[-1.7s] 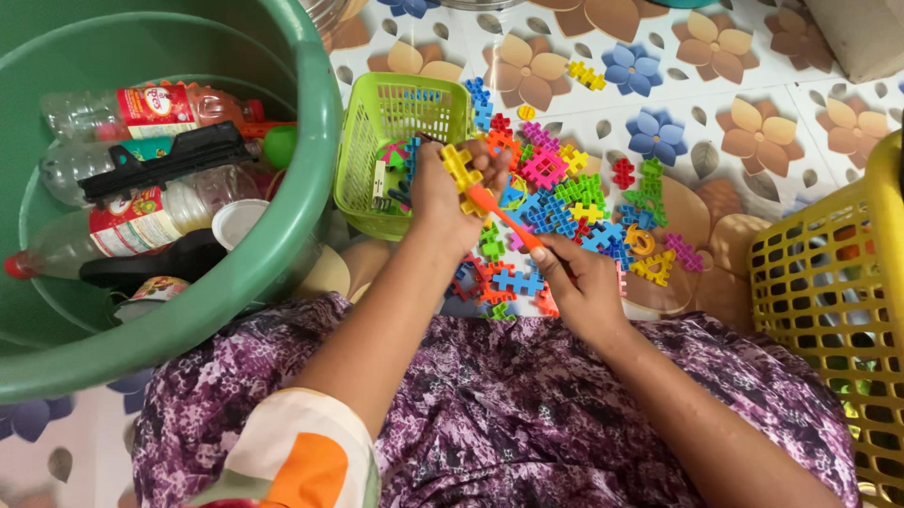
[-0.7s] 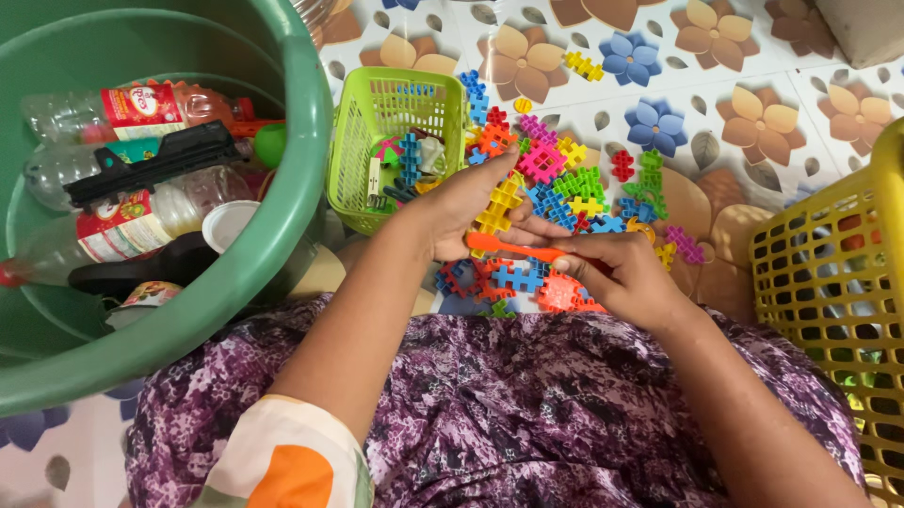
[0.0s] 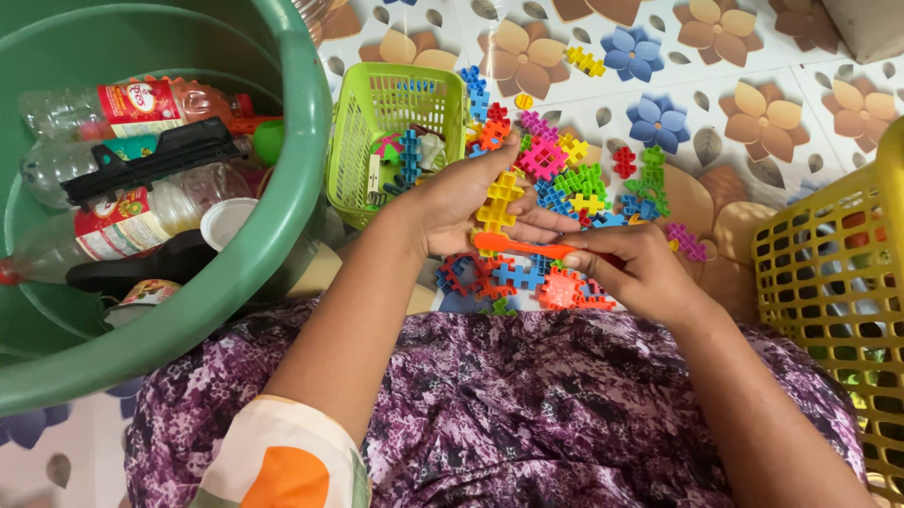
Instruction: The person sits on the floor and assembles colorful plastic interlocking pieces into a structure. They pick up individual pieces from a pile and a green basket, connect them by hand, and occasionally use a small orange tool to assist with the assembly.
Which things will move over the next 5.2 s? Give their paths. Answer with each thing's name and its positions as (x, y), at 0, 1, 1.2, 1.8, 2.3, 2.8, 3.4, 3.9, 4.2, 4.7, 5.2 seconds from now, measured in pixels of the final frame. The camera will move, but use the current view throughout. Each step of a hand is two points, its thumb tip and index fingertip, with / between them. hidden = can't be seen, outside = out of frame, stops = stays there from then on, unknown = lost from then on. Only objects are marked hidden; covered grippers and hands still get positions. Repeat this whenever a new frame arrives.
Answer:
orange toothbrush: (530, 248) (540, 251) (541, 247) (545, 240) (546, 245) (549, 255) (547, 254) (552, 246) (553, 244) (553, 244) (548, 251)
long yellow interlocking piece: (499, 206) (505, 209) (503, 209) (503, 216) (503, 217) (505, 212) (510, 215) (511, 218) (509, 219) (507, 225) (504, 224)
left hand: (511, 130)/(511, 210) (515, 130)/(512, 215) (509, 127)/(516, 208) (508, 151)/(518, 207) (499, 147)/(519, 200) (502, 142)/(518, 201) (514, 144)/(524, 211) (514, 144)/(520, 209) (514, 150)/(522, 211) (508, 159)/(524, 209) (502, 163)/(521, 211)
right hand: (572, 260)/(563, 242) (579, 265)/(568, 251) (581, 260)/(569, 248) (582, 249)/(565, 245) (584, 255)/(567, 248) (589, 263)/(576, 258) (589, 264)/(574, 257) (594, 255)/(582, 264) (594, 251)/(606, 276) (593, 252)/(593, 272) (590, 261)/(577, 254)

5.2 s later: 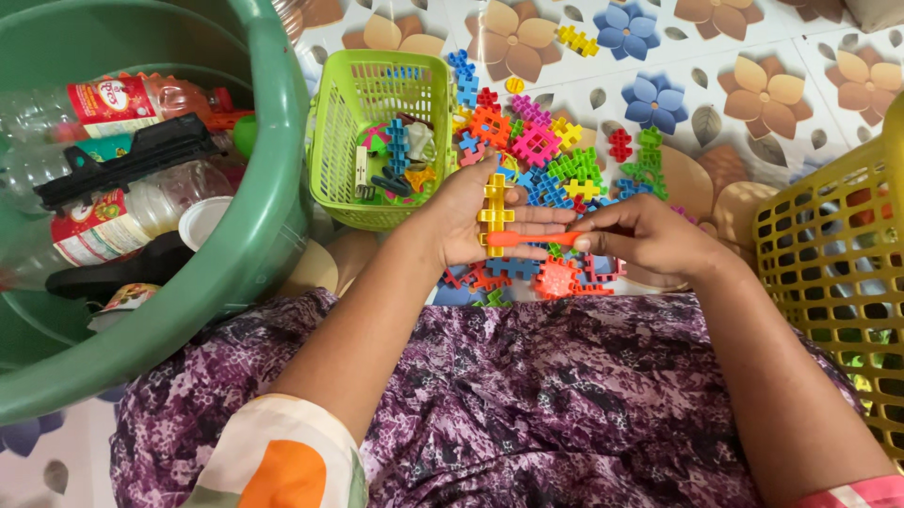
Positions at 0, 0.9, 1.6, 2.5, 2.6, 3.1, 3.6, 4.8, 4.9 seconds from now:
orange toothbrush: (541, 238) (534, 255) (565, 185) (580, 189) (581, 187) (540, 181) (527, 196) (552, 171) (560, 168)
long yellow interlocking piece: (494, 213) (513, 227) (407, 148) (381, 179) stops
blue interlocking piece: (511, 267) (511, 267) (511, 267) (519, 262) (520, 261) (491, 182) (492, 177) (428, 135) (391, 117)
left hand: (490, 150)/(511, 198) (505, 162)/(519, 215) (335, 99)/(400, 99) (498, 275)/(503, 262) (499, 283)/(501, 257) (470, 163)/(492, 182) (470, 160)/(502, 159) (405, 121)/(431, 135) (385, 122)/(384, 105)
right hand: (584, 248)/(570, 241) (573, 260)/(558, 253) (595, 207)/(593, 212) (588, 211)/(601, 192) (595, 215)/(600, 191) (567, 214)/(549, 187) (558, 224)/(543, 198) (570, 200)/(570, 174) (578, 198)/(579, 174)

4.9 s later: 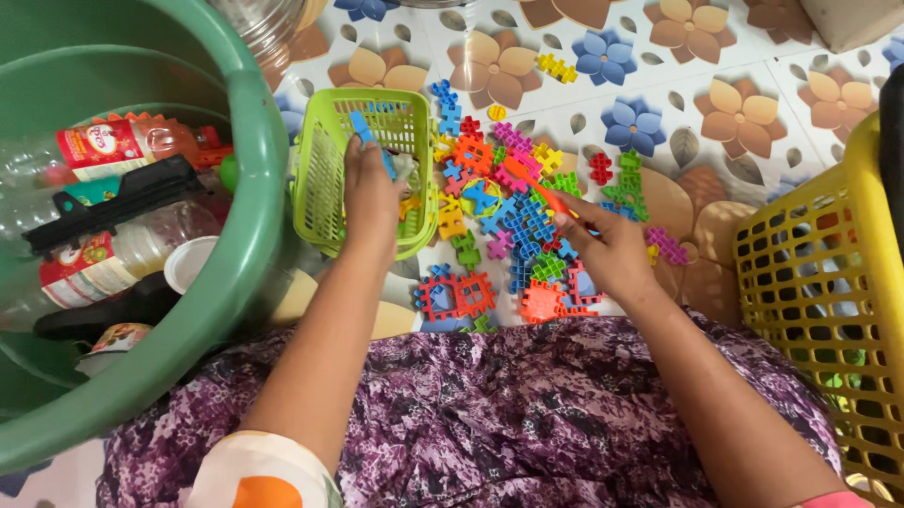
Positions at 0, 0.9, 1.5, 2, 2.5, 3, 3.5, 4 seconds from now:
orange toothbrush: (541, 189) (544, 193) (544, 194) (515, 193) (504, 215) (482, 247) (523, 245) (517, 258)
blue interlocking piece: (371, 144) (363, 164) stops
small yellow-orange square piece: (452, 222) (472, 249) (482, 253) (442, 212) (461, 220) (443, 204) (486, 227) (497, 241)
left hand: (367, 147)/(366, 129) (456, 254)/(456, 243) (477, 254)/(477, 222) (442, 175)/(450, 178) (455, 180)/(495, 152) (412, 151)/(478, 158) (457, 165)/(531, 209) (461, 178)/(530, 222)
right hand: (558, 219)/(559, 194) (560, 220)/(564, 200) (560, 220)/(567, 200) (554, 237)/(535, 204) (536, 240)/(521, 223) (519, 266)/(506, 250) (558, 248)/(549, 236) (551, 262)/(546, 247)

